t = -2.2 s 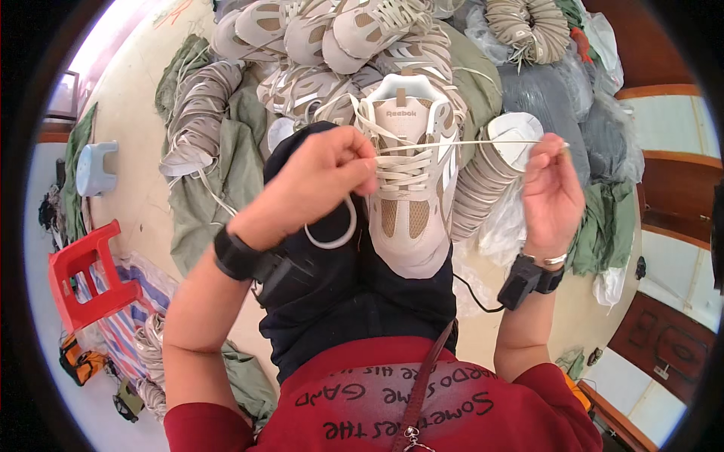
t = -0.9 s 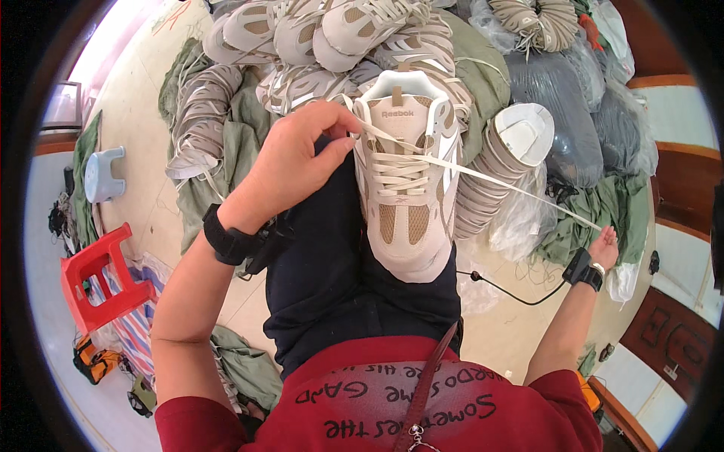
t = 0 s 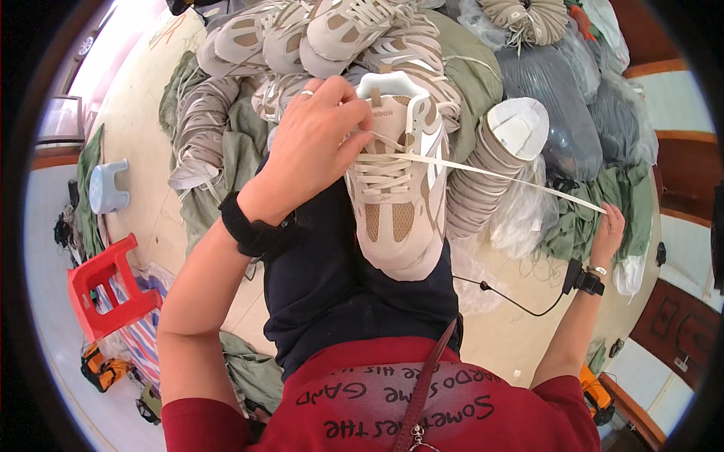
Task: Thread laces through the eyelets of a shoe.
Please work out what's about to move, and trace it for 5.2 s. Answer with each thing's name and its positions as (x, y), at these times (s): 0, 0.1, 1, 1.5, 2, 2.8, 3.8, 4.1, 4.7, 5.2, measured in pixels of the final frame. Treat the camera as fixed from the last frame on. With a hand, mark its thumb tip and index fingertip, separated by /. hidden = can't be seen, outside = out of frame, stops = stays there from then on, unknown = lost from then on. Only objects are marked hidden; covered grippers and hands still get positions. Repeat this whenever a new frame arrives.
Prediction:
beige Reebok shoe upper: (398, 179) (399, 178) (395, 179) (395, 179) (396, 191) (380, 193) (377, 183) (381, 178) (386, 178) (381, 186)
cream flat shoelace: (387, 167) (388, 167) (383, 166) (387, 164) (401, 170) (370, 181) (374, 171) (377, 168) (378, 167) (376, 173)
left hand: (363, 131)/(365, 119) (365, 126)/(365, 116) (250, 140)/(243, 162) (342, 147)/(351, 126) (391, 160)/(395, 145) (239, 230)/(241, 231) (366, 219)/(371, 207) (389, 229)/(395, 221) (391, 230)/(400, 219) (374, 246)/(372, 242)
right hand: (609, 215)/(607, 203) (611, 213)/(609, 200) (632, 201)/(630, 186) (654, 203)/(657, 194) (711, 273)/(715, 259) (419, 279)/(420, 268) (413, 145)/(411, 134) (405, 147)/(411, 141) (394, 125)/(400, 123) (399, 243)/(391, 231)

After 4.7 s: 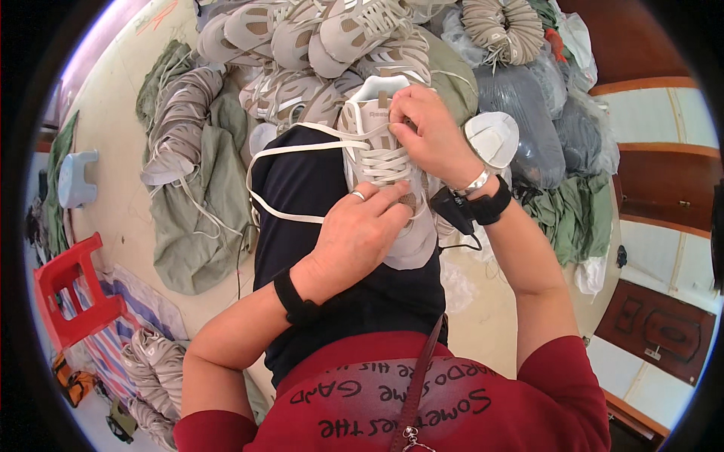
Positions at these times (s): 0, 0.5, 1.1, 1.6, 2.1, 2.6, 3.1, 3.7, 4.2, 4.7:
left hand: (392, 222)/(401, 212) (385, 233)/(379, 231) (379, 217)/(376, 210) (374, 210)/(370, 204) (376, 226)/(372, 220) (374, 211)/(369, 201) (363, 148)/(357, 140) (373, 145)/(367, 141) (385, 143)/(374, 140) (375, 136)/(363, 134)
right hand: (398, 126)/(404, 125) (406, 231)/(397, 220) (385, 130)/(381, 115) (407, 194)/(401, 176) (403, 224)/(402, 216) (410, 203)/(397, 186) (395, 173)/(386, 148) (421, 157)/(395, 144) (413, 160)/(405, 135) (391, 141)/(401, 137)

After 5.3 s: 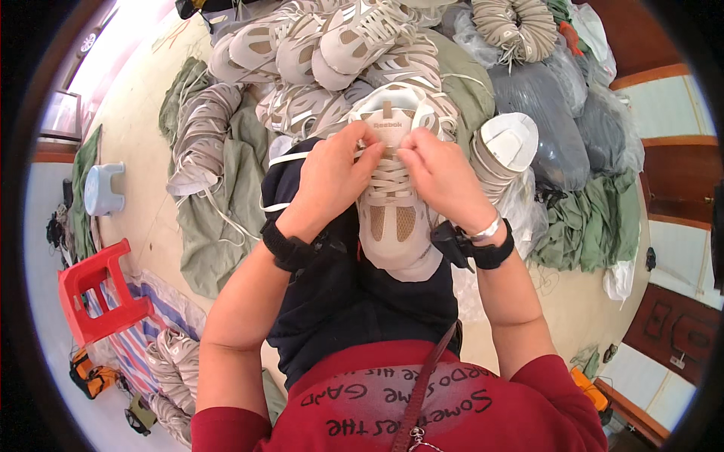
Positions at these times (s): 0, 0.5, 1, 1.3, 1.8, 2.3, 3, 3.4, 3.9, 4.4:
left hand: (376, 147)/(367, 144) (325, 101)/(328, 95) (366, 135)/(362, 123) (342, 164)/(341, 159) (352, 168)/(351, 163) (368, 161)/(360, 161) (373, 163)/(365, 163) (369, 163)/(361, 160) (365, 158)/(357, 155) (363, 166)/(355, 162)
right hand: (401, 154)/(411, 154) (584, 235)/(585, 227) (537, 237)/(538, 232) (448, 181)/(451, 163) (420, 189)/(426, 182) (420, 151)/(407, 148) (407, 143)/(405, 133) (404, 134)/(401, 136) (418, 154)/(424, 152) (464, 188)/(464, 189)

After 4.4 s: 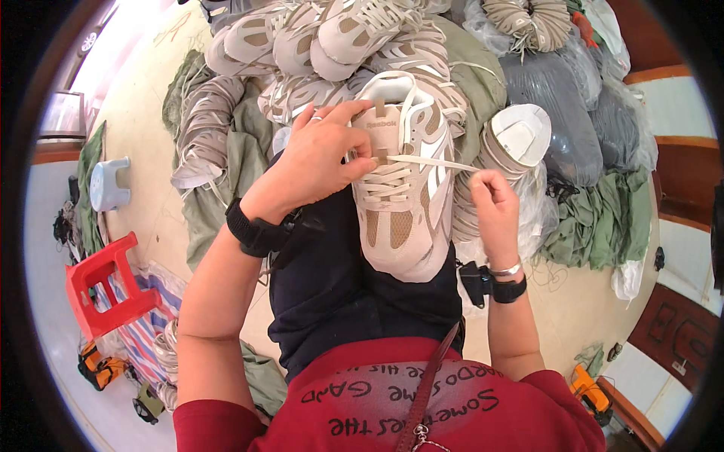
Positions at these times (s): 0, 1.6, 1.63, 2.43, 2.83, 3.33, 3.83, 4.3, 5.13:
cream flat shoelace: (389, 174) (384, 165) (385, 164) (325, 175) (358, 187) (390, 177) stops
left hand: (365, 163)/(357, 158) (185, 207)/(184, 205) (183, 212)/(182, 210) (115, 265)/(117, 251) (147, 238)/(149, 221) (396, 243)/(394, 239) (406, 252)/(391, 251) (369, 187)/(374, 170) (362, 158)/(357, 148)
right hand: (471, 185)/(472, 187) (409, 217)/(415, 168) (410, 217)/(415, 168) (319, 191)/(302, 161) (484, 165)/(467, 110) (473, 222)/(478, 199) (426, 250)/(431, 242) (424, 182)/(426, 177) (421, 155)/(425, 153)

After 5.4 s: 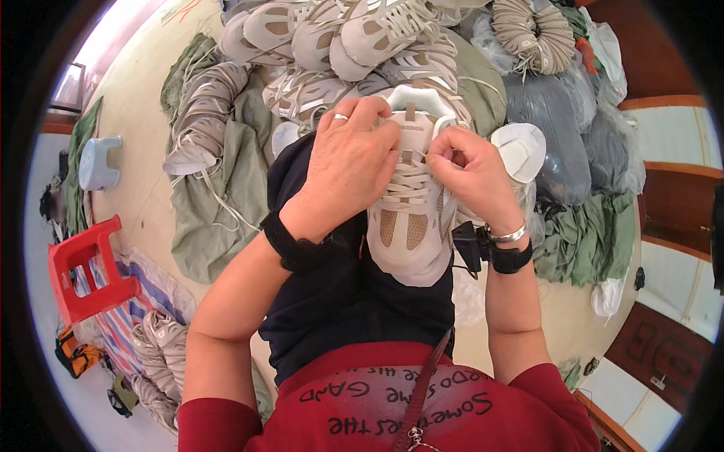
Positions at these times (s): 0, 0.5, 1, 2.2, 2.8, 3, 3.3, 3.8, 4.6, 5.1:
cream flat shoelace: (407, 180) (401, 178) (399, 179) (390, 173) (409, 175) (417, 175) (413, 172) (411, 174) (402, 178) (405, 177)
left hand: (390, 150)/(390, 143) (382, 147)/(378, 143) (379, 149)/(377, 144) (146, 217)/(144, 222) (148, 232)/(154, 228) (143, 221)/(146, 209) (132, 224)/(134, 215) (140, 210)/(144, 205) (244, 142)/(251, 139) (355, 154)/(361, 144)
right hand: (434, 162)/(437, 160) (427, 158)/(433, 157) (420, 151)/(425, 153) (468, 194)/(472, 181) (486, 180)/(489, 175) (515, 185)/(514, 179) (548, 201)/(548, 196) (589, 243)/(587, 235) (482, 170)/(470, 142) (453, 165)/(440, 134)

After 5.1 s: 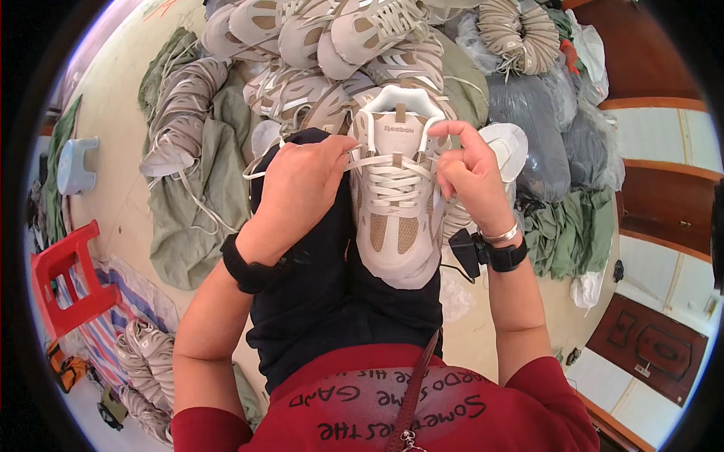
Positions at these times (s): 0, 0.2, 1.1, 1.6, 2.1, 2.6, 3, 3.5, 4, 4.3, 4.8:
cream flat shoelace: (394, 180) (394, 179) (393, 181) (392, 181) (395, 181) (392, 188) (391, 194) (390, 192) (400, 182) (394, 172) (388, 154)
left hand: (343, 155)/(349, 145) (341, 159)/(347, 148) (340, 158)/(340, 154) (352, 159)/(350, 155) (363, 160)/(364, 148) (345, 159)/(358, 145) (362, 168)/(352, 160) (376, 141)/(368, 144) (379, 111)/(378, 120) (382, 35)/(383, 39) (421, 25)/(433, 54)

